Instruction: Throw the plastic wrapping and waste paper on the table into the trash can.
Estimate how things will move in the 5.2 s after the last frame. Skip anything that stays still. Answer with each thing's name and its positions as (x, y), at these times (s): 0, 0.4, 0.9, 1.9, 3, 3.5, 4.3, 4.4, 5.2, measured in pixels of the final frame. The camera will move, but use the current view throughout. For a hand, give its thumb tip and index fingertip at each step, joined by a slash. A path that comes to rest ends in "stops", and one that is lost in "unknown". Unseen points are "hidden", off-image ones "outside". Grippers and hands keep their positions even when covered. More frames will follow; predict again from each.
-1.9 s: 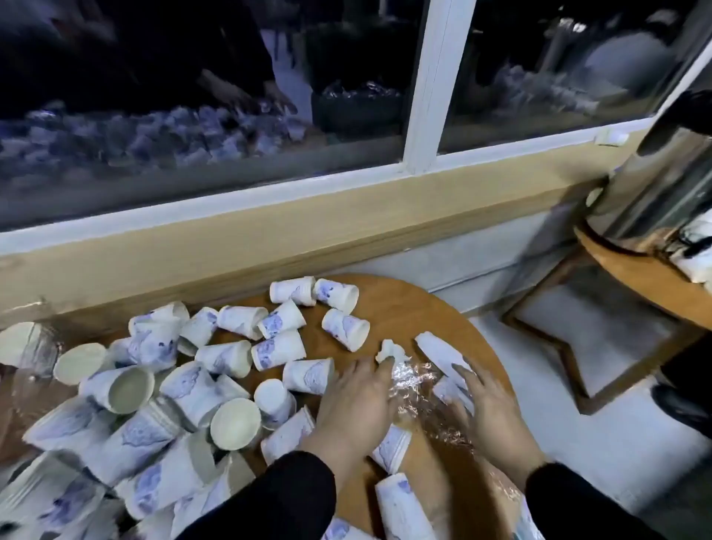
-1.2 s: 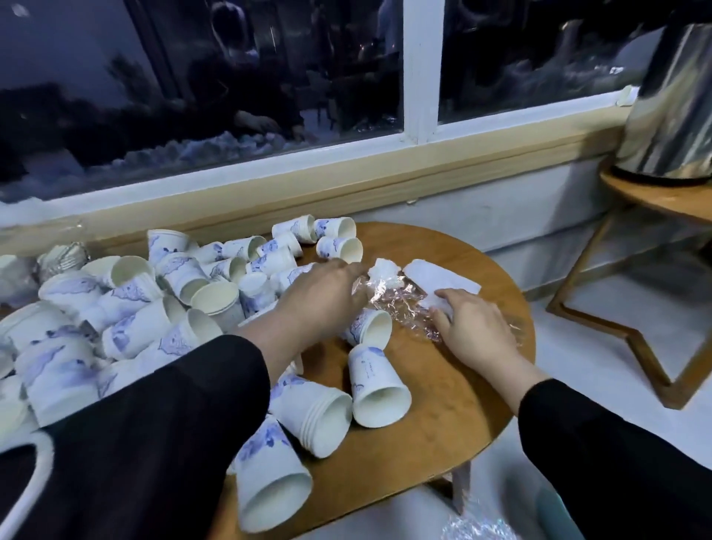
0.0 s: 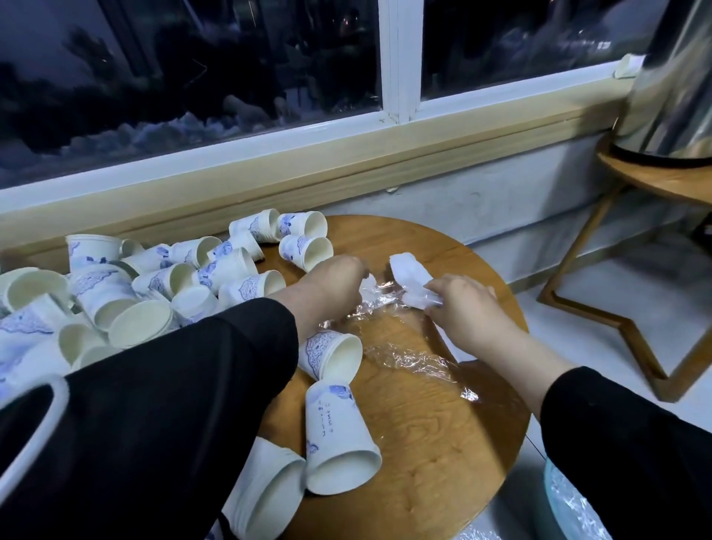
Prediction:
crumpled white tissue: (370, 291) (371, 229) (403, 283) hidden hidden hidden hidden hidden hidden
white waste paper: (418, 285) (417, 280) (431, 323) (446, 324) (423, 301) (410, 253) (455, 258) (453, 257) (444, 305)
crumpled clear plastic wrap: (387, 298) (373, 273) (406, 319) (464, 306) (475, 318) (415, 281) (451, 300) (448, 302) (398, 339)
clear plastic wrapper strip: (417, 363) (417, 363) (417, 363) (417, 363) (417, 363) (422, 358) (519, 330) (512, 327) (464, 393)
left hand: (350, 291)/(361, 275) (357, 255)/(366, 241) (401, 334)/(407, 281) (436, 328)/(442, 293) (409, 311)/(404, 282) (401, 267)/(387, 236) (447, 288)/(446, 281) (448, 289)/(442, 282) (441, 334)/(419, 321)
right hand: (430, 304)/(424, 292) (419, 286)/(422, 277) (426, 311)/(412, 270) (427, 376)/(443, 287) (454, 421)/(434, 356) (439, 356)/(442, 349) (546, 323)/(546, 323) (531, 328)/(530, 325) (474, 368)/(476, 372)

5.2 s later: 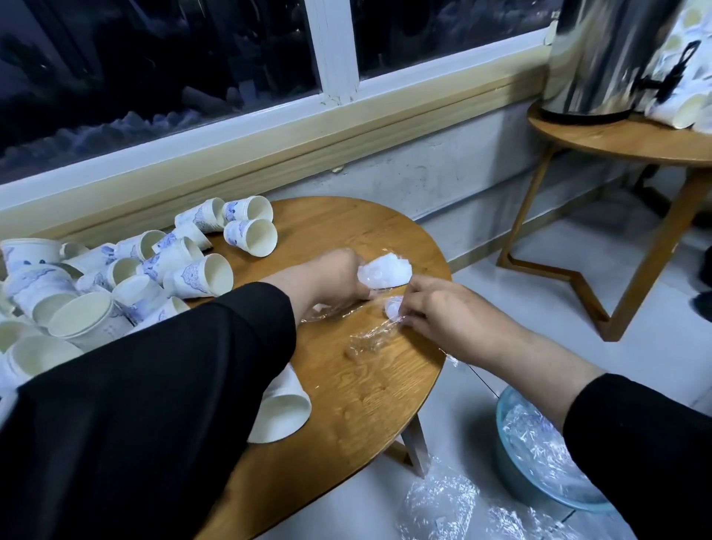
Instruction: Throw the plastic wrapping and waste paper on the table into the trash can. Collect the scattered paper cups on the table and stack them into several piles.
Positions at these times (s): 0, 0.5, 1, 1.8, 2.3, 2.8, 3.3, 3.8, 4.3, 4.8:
white waste paper: (385, 271) (394, 260) (489, 214) (596, 371) (588, 399) hidden hidden hidden hidden hidden
crumpled clear plastic wrap: (339, 305) (369, 291) (474, 245) (585, 405) (573, 389) hidden hidden hidden hidden hidden
clear plastic wrapper strip: (378, 335) (421, 295) (521, 276) (594, 436) (577, 454) hidden hidden hidden hidden hidden
small white bottle cap: (394, 307) (436, 279) (530, 260) (612, 421) hidden hidden hidden hidden hidden hidden
blue-patterned paper cup: (280, 405) (280, 405) (280, 405) (280, 405) (280, 405) (280, 405) (280, 405) (280, 405) (271, 395) (275, 386)
left hand: (376, 295)/(356, 286) (371, 278)/(358, 281) (454, 238)/(439, 238) (579, 391)/(563, 383) (584, 417)/(562, 396) (602, 385)/(582, 372) (455, 268)/(434, 245) (138, 487)/(142, 410) outside/(157, 464) outside/(126, 460)
right hand: (399, 318)/(403, 321) (446, 294)/(444, 293) (535, 278)/(534, 276) (612, 436)/(608, 435) (605, 451)/(596, 446) (619, 415)/(611, 409) (497, 312)/(488, 303) (282, 407)/(277, 349) (293, 385)/(269, 353) (302, 381)/(276, 352)

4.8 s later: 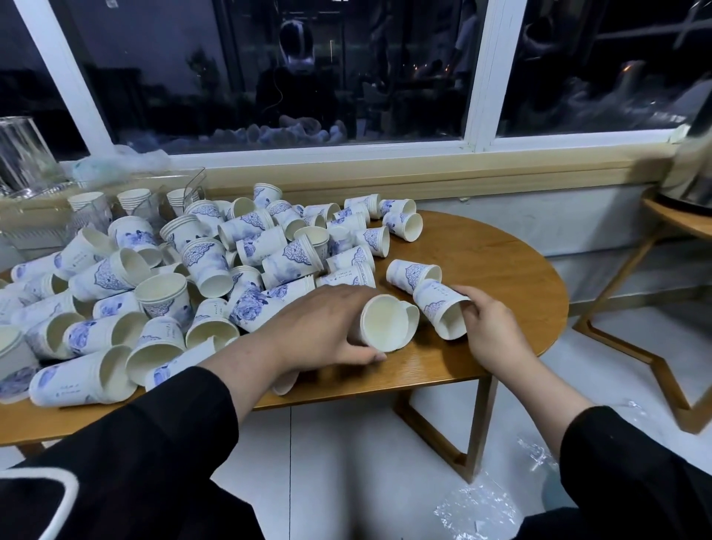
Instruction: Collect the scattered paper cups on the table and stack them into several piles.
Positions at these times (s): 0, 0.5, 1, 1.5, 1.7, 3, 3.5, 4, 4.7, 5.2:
stack of blue-patterned paper cups: (376, 322) (374, 296) (346, 276) (360, 286) (387, 298) (398, 303) (431, 284) (443, 272) (500, 232) (498, 235)
blue-patterned paper cup: (443, 307) (417, 269) (352, 258) (365, 267) (392, 279) hidden hidden hidden hidden hidden
short stack of blue-patterned paper cups: (405, 317) (405, 317) (385, 317) (414, 282) (463, 227) (401, 278) (435, 264) (446, 258) hidden hidden
blue lace-patterned paper cup: (414, 276) (414, 276) (414, 276) (414, 276) (414, 276) (442, 262) (455, 225) (445, 238) (504, 209) (508, 209)
left hand: (387, 356)/(388, 300) (402, 320)/(378, 270) (369, 289)/(337, 254) (381, 302)/(348, 263) (407, 313)/(373, 272) (413, 322)/(387, 285) (446, 302)/(423, 284) (459, 289)/(436, 263) (490, 257)/(487, 229) (472, 263)/(468, 241)
right hand: (469, 305)/(450, 286) (441, 251)/(428, 263) (400, 310)/(406, 318) (428, 287)/(426, 291) (496, 226)/(490, 223) (471, 257)/(465, 254) (475, 215)/(465, 213) (461, 238)/(448, 236) (488, 243)/(509, 220) (501, 252)/(519, 252)

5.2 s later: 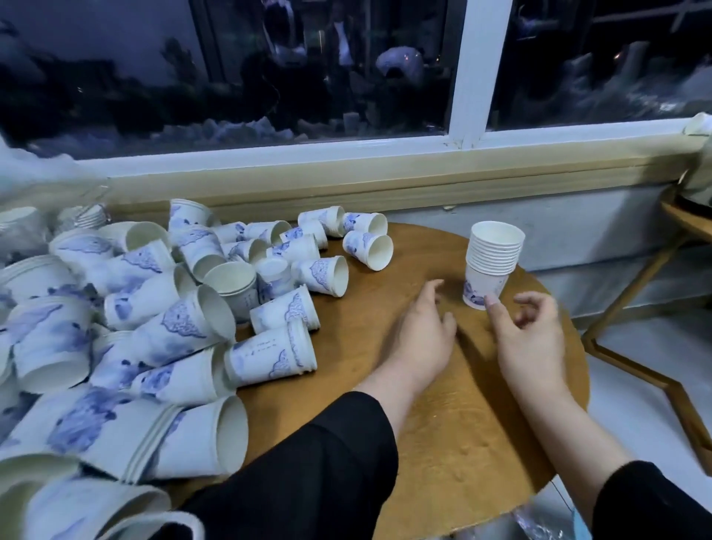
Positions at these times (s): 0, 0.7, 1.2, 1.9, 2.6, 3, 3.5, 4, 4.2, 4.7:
stack of lace-patterned paper cups: (95, 512) (95, 512) (111, 537) (187, 489) (172, 461) (138, 464) (121, 468) (185, 450) (193, 447) (145, 474)
blue floral paper cup: (200, 440) (200, 440) (203, 434) (289, 423) (190, 439) (164, 417) (147, 418) (213, 413) hidden hidden
short stack of floral paper cups: (95, 432) (95, 432) (95, 432) (95, 432) (95, 432) (110, 427) (136, 418) (173, 405) (146, 445) (116, 441)
left hand: (447, 312)/(442, 278) (27, 538)/(67, 450) outside/(126, 474) outside/(189, 434) (183, 510)/(121, 421) (143, 499)/(80, 411) (116, 509)/(69, 408) (191, 490)/(148, 398) (204, 489)/(156, 391) (18, 526)/(5, 412)
right hand: (487, 298)/(512, 298) (206, 457)/(223, 442) (192, 465)/(200, 477) (310, 426)/(293, 442) (176, 472)/(156, 467) (183, 485)/(171, 422) (184, 454)/(175, 451) (267, 387)/(260, 372) (202, 428)/(190, 403) (140, 468)/(129, 405)

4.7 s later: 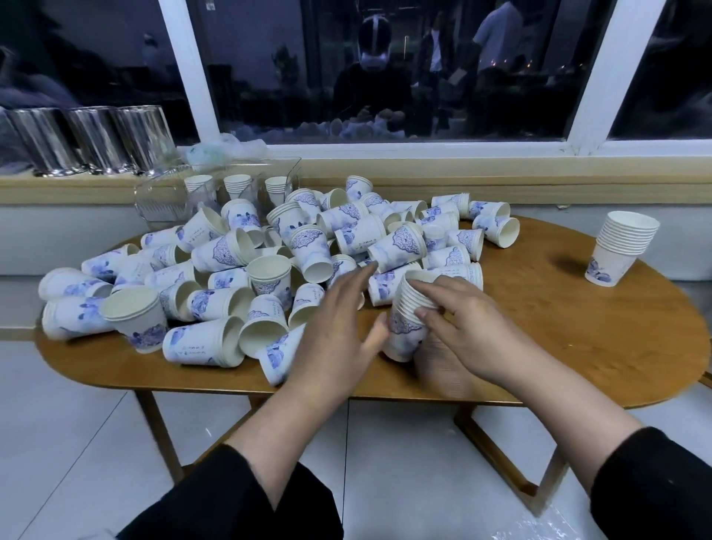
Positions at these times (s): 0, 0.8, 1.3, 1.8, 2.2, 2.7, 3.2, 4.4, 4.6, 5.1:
stack of lace-patterned paper cups: (408, 321) (414, 326) (446, 331) (545, 319) (620, 290) (625, 280) stops
short stack of floral paper cups: (418, 288) (417, 298) (453, 301) hidden hidden hidden hidden hidden hidden hidden
nested floral paper cups with lettering: (283, 355) (314, 329) (445, 256) (557, 286) (636, 260) (644, 251) hidden hidden hidden hidden
stack of lace-patterned paper cups: (397, 247) (397, 247) (397, 247) (397, 247) (397, 247) (397, 247) (397, 247) (428, 307) (420, 310) (403, 297)
nested lace-patterned paper cups: (458, 276) (458, 276) (458, 276) (458, 276) (458, 276) (458, 276) (458, 276) (485, 269) (475, 270) (418, 280)
nested blue floral paper cups: (389, 285) (389, 285) (389, 285) (389, 285) (389, 285) (389, 285) (389, 285) (389, 285) (389, 285) (408, 282)
left hand: (387, 312)/(371, 262) (330, 343)/(318, 304) (464, 263)/(449, 241) (525, 310)/(499, 278) (585, 293)/(576, 275) (577, 291)/(576, 274) (426, 301)/(422, 290) (451, 319)/(426, 269) (440, 323)/(408, 273) (419, 314)/(392, 276)
right hand: (418, 311)/(407, 279) (392, 335)/(437, 268) (426, 338)/(455, 286) (521, 329)/(564, 288) (593, 305)/(636, 276) (619, 307)/(650, 305) (459, 291)/(475, 277) (510, 273)/(501, 271) (503, 272)/(494, 271) (466, 279)/(453, 271)

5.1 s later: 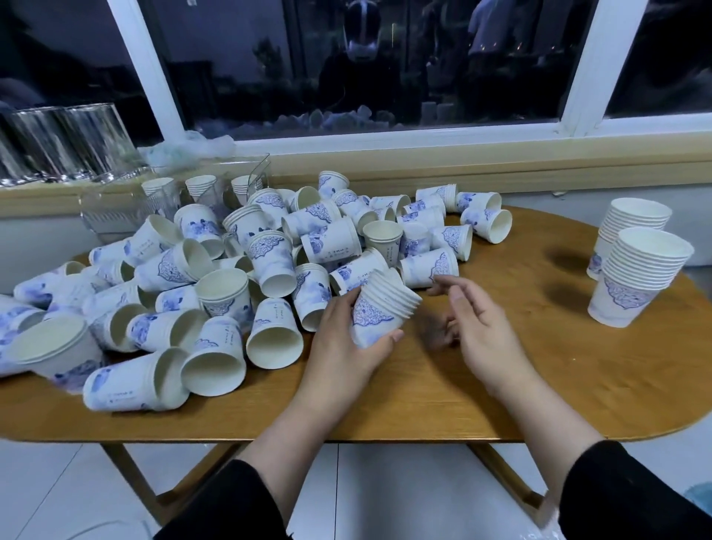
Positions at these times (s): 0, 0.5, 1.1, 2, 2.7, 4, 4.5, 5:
stack of lace-patterned paper cups: (636, 278) (636, 278) (636, 278) (636, 278) (636, 278) (636, 278) (630, 279) outside
stack of lace-patterned paper cups: (379, 312) (363, 297) (410, 295) (408, 283) (408, 286) (556, 280) (556, 273) (559, 248)
nested lace-patterned paper cups: (394, 292) (367, 275) hidden hidden hidden hidden hidden hidden
nested blue floral paper cups: (390, 290) (408, 288) (417, 266) (411, 264) (408, 269) hidden hidden hidden
nested lace-patterned paper cups: (429, 267) (429, 267) (434, 266) (442, 264) (416, 232) (568, 250) (569, 246) (569, 222)
left hand: (396, 333)/(365, 288) (383, 315)/(344, 279) (429, 321)/(401, 279) (424, 309)/(394, 274) (428, 304)/(393, 274) (568, 318)/(543, 279) (578, 310)/(544, 265) (582, 277)/(547, 243)
right hand: (451, 287)/(435, 279) (417, 291)/(411, 290) (435, 275)/(414, 262) (441, 275)/(439, 271) (442, 222)/(425, 207) (577, 307)/(576, 290) (595, 300)/(685, 262) (688, 168)/outside

